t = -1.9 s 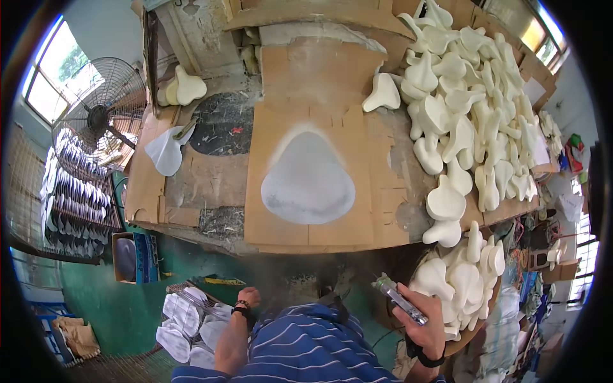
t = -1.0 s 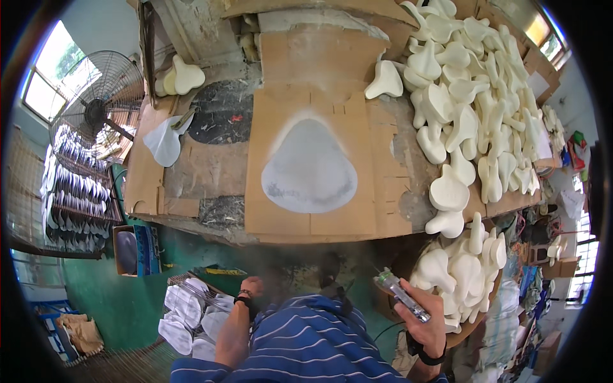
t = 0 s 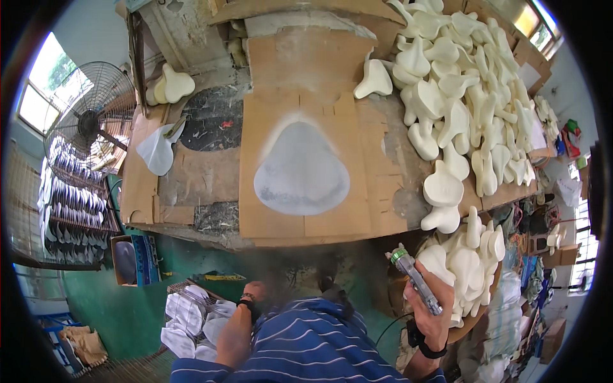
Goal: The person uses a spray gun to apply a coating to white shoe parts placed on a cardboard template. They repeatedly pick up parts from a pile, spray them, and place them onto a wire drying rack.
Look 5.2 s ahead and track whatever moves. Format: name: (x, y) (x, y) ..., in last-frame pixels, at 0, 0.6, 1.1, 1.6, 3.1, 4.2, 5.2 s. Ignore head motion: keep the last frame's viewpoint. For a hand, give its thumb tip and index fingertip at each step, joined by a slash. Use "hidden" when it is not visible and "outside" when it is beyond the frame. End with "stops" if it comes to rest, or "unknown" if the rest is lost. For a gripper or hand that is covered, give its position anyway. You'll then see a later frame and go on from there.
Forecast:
metal spray gun: (414, 277) (411, 280) (413, 288) (413, 295) (427, 310) (408, 308) (406, 294)
white saddle-shaped fabric piece: (302, 171) (302, 171) (302, 171) (302, 171) (302, 171) (301, 178) (291, 179)
left hand: (263, 287)/(264, 286) (265, 282)/(265, 281) (263, 281)/(264, 280) (264, 235)/(263, 234) (267, 206)/(261, 203) (286, 221)/(281, 219) (284, 216)/(282, 214)
right hand: (406, 294)/(416, 267) (404, 298)/(414, 268) (408, 310)/(413, 275) (411, 317)/(415, 285) (422, 321)/(433, 293) (409, 321)/(413, 295) (407, 305)/(410, 277)

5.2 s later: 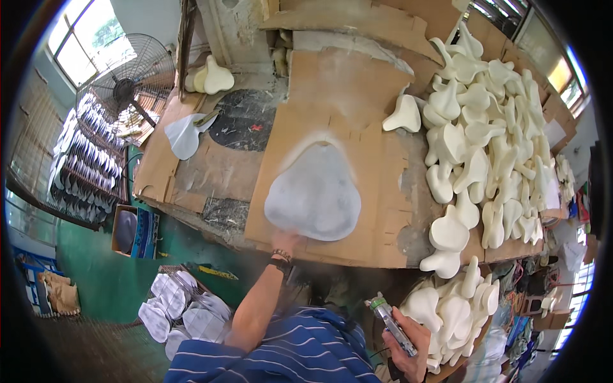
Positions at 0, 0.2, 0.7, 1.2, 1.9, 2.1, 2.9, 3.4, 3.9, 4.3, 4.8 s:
metal spray gun: (391, 324) (402, 320) (362, 303) (310, 295) (228, 292) (231, 288) (235, 298) (338, 326) (397, 322) (394, 319) (420, 321)
white saddle-shaped fabric piece: (313, 194) (331, 191) (211, 166) (208, 335) (192, 330) (200, 317) stops
left hand: (297, 228)/(296, 225) (297, 195)/(304, 182) (185, 234)/(184, 209) (212, 332)/(209, 323) (207, 331)/(205, 327) (220, 315)/(225, 310) (236, 308)/(232, 306) (226, 282)/(227, 285) (237, 291)/(239, 291) (248, 312)/(248, 312) (256, 279)/(256, 276)
right hand: (389, 334)/(398, 309) (392, 329)/(404, 305) (360, 315)/(362, 293) (312, 308)/(317, 297) (226, 300)/(233, 290) (229, 298)/(237, 288) (230, 304)/(239, 294) (329, 337)/(342, 318) (390, 333)/(404, 308) (391, 333)/(398, 305) (411, 333)/(424, 312)

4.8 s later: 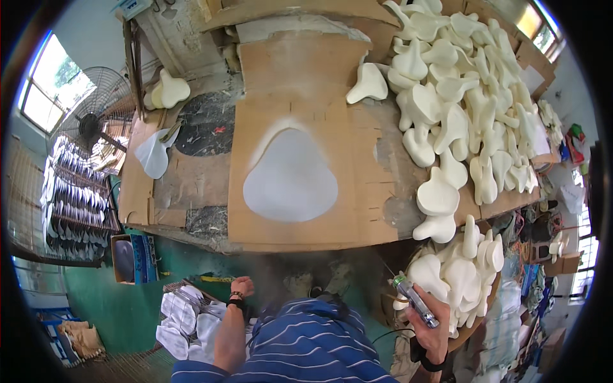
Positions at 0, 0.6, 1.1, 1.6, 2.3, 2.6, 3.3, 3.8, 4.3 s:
metal spray gun: (413, 299) (381, 263) (364, 291) (389, 277) (385, 289) (358, 309) (349, 315) (359, 324) (335, 336)
left hand: (249, 282)/(249, 278) (239, 294)/(244, 292) (244, 290)/(248, 289) (243, 288)/(247, 285) (247, 285)/(250, 282) (243, 281)/(247, 281) (240, 281)/(245, 278) (247, 275)/(248, 272) (247, 278)/(249, 275)
right hand: (406, 313)/(416, 289) (374, 275)/(380, 249) (365, 305)/(362, 275) (383, 288)/(392, 261) (378, 301)/(389, 276) (354, 322)/(365, 297) (337, 326)/(355, 302) (348, 335)/(366, 310) (329, 348)/(340, 322)

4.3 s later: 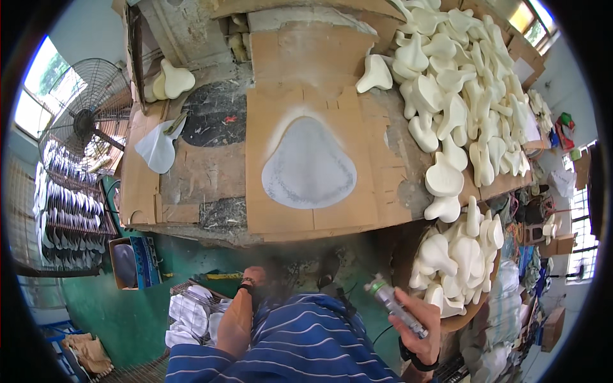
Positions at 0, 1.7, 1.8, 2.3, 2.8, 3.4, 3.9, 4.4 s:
metal spray gun: (396, 305) (424, 311) (413, 306) (369, 321) (383, 280) (387, 234) (364, 231) (288, 248)
white saddle-shaped fabric piece: (308, 166) (308, 166) (309, 164) (310, 163) (309, 165) (328, 112) (223, 164) (207, 329)
left hand: (262, 271)/(263, 268) (278, 201)/(269, 206) (276, 200)/(268, 205) (287, 196)/(287, 195) (285, 199)/(286, 196) (285, 111)/(294, 92) (184, 222)/(176, 188) (209, 341)/(205, 335)
right hand: (390, 318)/(400, 290) (418, 321)/(429, 299) (407, 316)/(418, 295) (360, 331)/(374, 310) (375, 292)/(385, 267) (383, 248)/(389, 221) (364, 243)/(362, 220) (296, 259)/(281, 246)

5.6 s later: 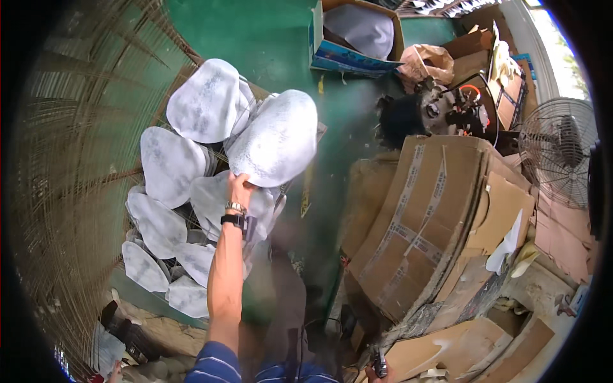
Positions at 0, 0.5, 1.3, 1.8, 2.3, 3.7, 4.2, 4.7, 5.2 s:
metal spray gun: (378, 362) (375, 354) (378, 367) (379, 372) (376, 378) (472, 351) (478, 326) stops
wire rack shelf: hidden hidden hidden (45, 172) (217, 211) (228, 176) stops
left hand: (245, 178)/(242, 167) (239, 176)/(238, 166) (147, 287)/(134, 279) (94, 299)/(86, 296) (242, 314)/(243, 310) (278, 269)/(281, 260) (462, 377)/(490, 358) unknown
right hand: (370, 369)/(373, 366) (364, 366)/(368, 361) (362, 365)/(370, 347) (366, 353)/(373, 341) (358, 365)/(367, 353) (452, 327)/(464, 330) (417, 287)/(444, 283) (413, 288)/(446, 284) (411, 290)/(444, 287)

